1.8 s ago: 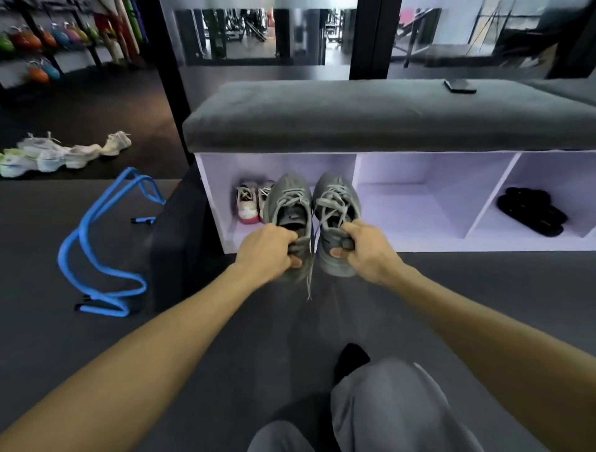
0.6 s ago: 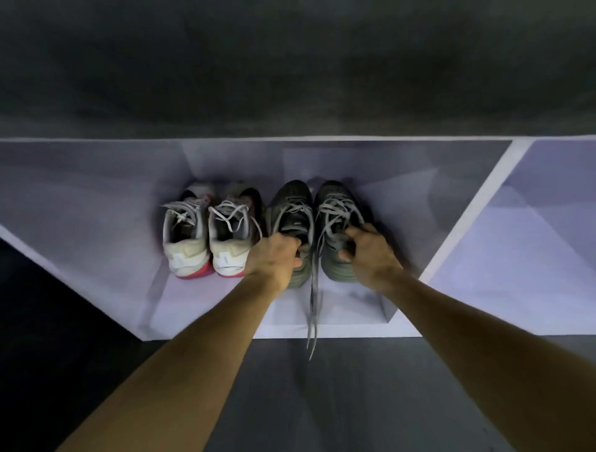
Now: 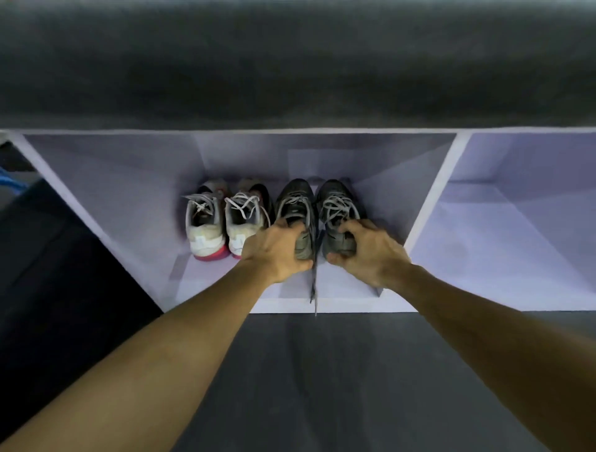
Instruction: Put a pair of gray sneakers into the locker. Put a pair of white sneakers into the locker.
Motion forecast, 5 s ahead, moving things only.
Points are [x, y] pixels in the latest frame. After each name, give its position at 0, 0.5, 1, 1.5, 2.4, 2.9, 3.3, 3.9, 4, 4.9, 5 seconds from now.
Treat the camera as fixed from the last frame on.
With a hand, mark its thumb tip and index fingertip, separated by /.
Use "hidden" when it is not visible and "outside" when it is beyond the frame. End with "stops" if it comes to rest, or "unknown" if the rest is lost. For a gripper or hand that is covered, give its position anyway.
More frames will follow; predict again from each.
gray sneaker: [296, 216] [291, 229] [291, 229] [291, 229] [291, 229] hidden hidden hidden hidden hidden hidden
gray sneaker: [338, 216] [348, 228] [348, 228] [348, 228] [348, 228] hidden hidden hidden hidden hidden hidden
left hand: [314, 263]/[305, 230] [289, 291]/[253, 196] unknown
right hand: [327, 256]/[338, 230] [407, 244]/[444, 233] unknown

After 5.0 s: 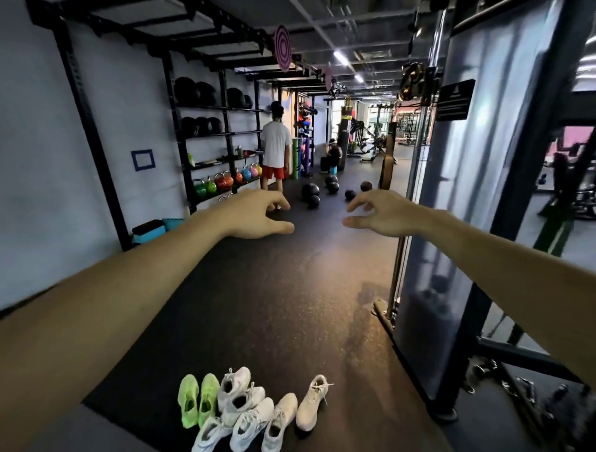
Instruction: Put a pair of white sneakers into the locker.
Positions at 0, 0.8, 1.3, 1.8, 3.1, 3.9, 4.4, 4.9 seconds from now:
white sneaker: [279, 422] [279, 422] [279, 422] [279, 422] [282, 423] [282, 394] [284, 264] [291, 176]
white sneaker: [312, 403] [312, 403] [312, 403] [312, 398] [308, 425] [304, 392] [308, 267] [321, 178]
left hand: [293, 226]/[290, 206] [287, 244]/[287, 237] [294, 309]/[293, 303] [296, 391]/[295, 386] [287, 449]/[284, 446] [286, 404]/[287, 402] [288, 289]/[288, 284] [293, 212]/[295, 207]
right hand: [343, 221]/[346, 212] [306, 240]/[309, 237] [305, 302]/[307, 300] [319, 376]/[315, 373] [294, 429]/[297, 432] [300, 408]/[298, 404] [301, 294]/[302, 293] [319, 219]/[319, 214]

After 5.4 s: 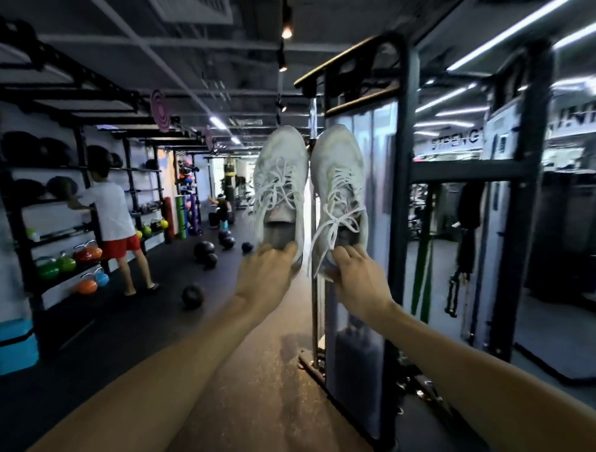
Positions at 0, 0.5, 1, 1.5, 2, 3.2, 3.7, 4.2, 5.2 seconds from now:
white sneaker: [280, 193] outside hidden hidden hidden hidden hidden hidden hidden
white sneaker: [339, 194] outside hidden hidden hidden hidden hidden hidden hidden
left hand: [294, 263]/[290, 256] outside unknown
right hand: [335, 269]/[334, 265] outside unknown

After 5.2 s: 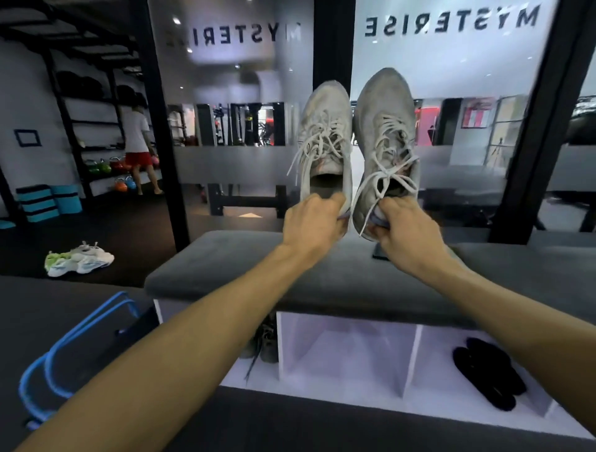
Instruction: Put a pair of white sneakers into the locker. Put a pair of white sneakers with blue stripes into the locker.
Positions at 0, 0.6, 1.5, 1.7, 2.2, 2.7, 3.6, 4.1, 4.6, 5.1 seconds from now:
white sneaker: [326, 149] [291, 341] [301, 356] [304, 344] [305, 334] [305, 336] stops
white sneaker: [386, 149] [341, 349] [330, 359] [329, 347] [326, 335] [324, 338] [329, 339] stops
left hand: [343, 217]/[337, 205] [307, 401]/[296, 392] [311, 384]/[307, 380] [312, 367]/[311, 362] [312, 350]/[311, 346] [314, 359]/[309, 346] [330, 255]/[318, 235] outside unknown
right hand: [377, 226]/[384, 220] [335, 411]/[339, 413] [327, 390]/[326, 385] [325, 372]/[325, 367] [323, 354]/[323, 348] [319, 356]/[323, 344] [335, 242]/[343, 225] outside unknown

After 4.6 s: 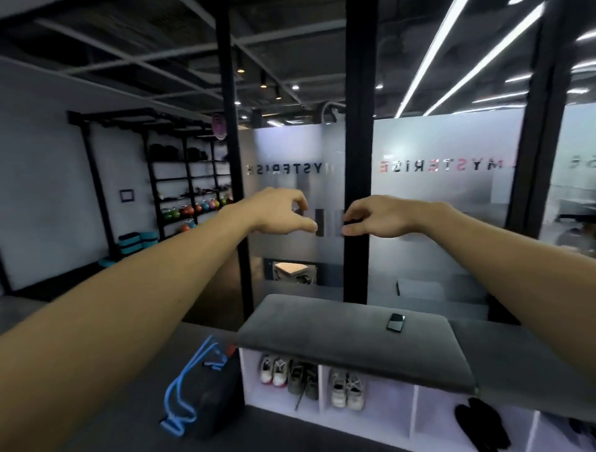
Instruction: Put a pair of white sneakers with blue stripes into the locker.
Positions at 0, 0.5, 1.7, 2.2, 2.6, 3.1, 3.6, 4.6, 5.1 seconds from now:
left hand: [319, 226]/[310, 212] [39, 239]/[38, 225] outside [27, 204]/[30, 199] [63, 194]/[65, 190] [92, 192]/[94, 189] [117, 192]/[119, 190] [151, 214]/[153, 214] [160, 259]/[163, 259]
right hand: [340, 230]/[341, 223] [83, 237]/[105, 227] [12, 209]/[26, 205] [48, 198]/[57, 196] [79, 190]/[87, 188] [101, 191]/[107, 189] [126, 190]/[131, 189] [160, 214]/[164, 214] [168, 260]/[172, 261]

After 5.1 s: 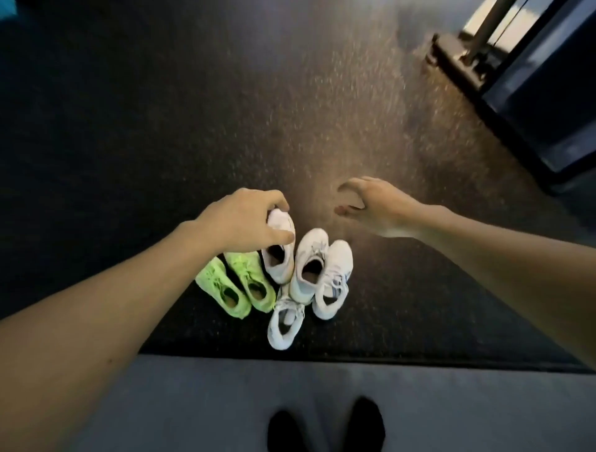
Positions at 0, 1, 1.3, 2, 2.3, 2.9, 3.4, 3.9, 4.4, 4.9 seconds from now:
white sneaker with blue stripes: [286, 321] [291, 316] [293, 316] [297, 273] [312, 91] hidden hidden hidden hidden hidden
white sneaker with blue stripes: [333, 280] [336, 280] [340, 290] [387, 211] [452, 75] hidden hidden hidden hidden hidden
left hand: [299, 244]/[292, 216] [283, 336]/[289, 332] [288, 333]/[292, 329] [291, 302]/[295, 297] [325, 179]/[332, 157] unknown
right hand: [332, 214]/[337, 196] [322, 316]/[327, 306] [324, 320]/[329, 315] [366, 262]/[372, 252] [415, 163]/[426, 129] unknown

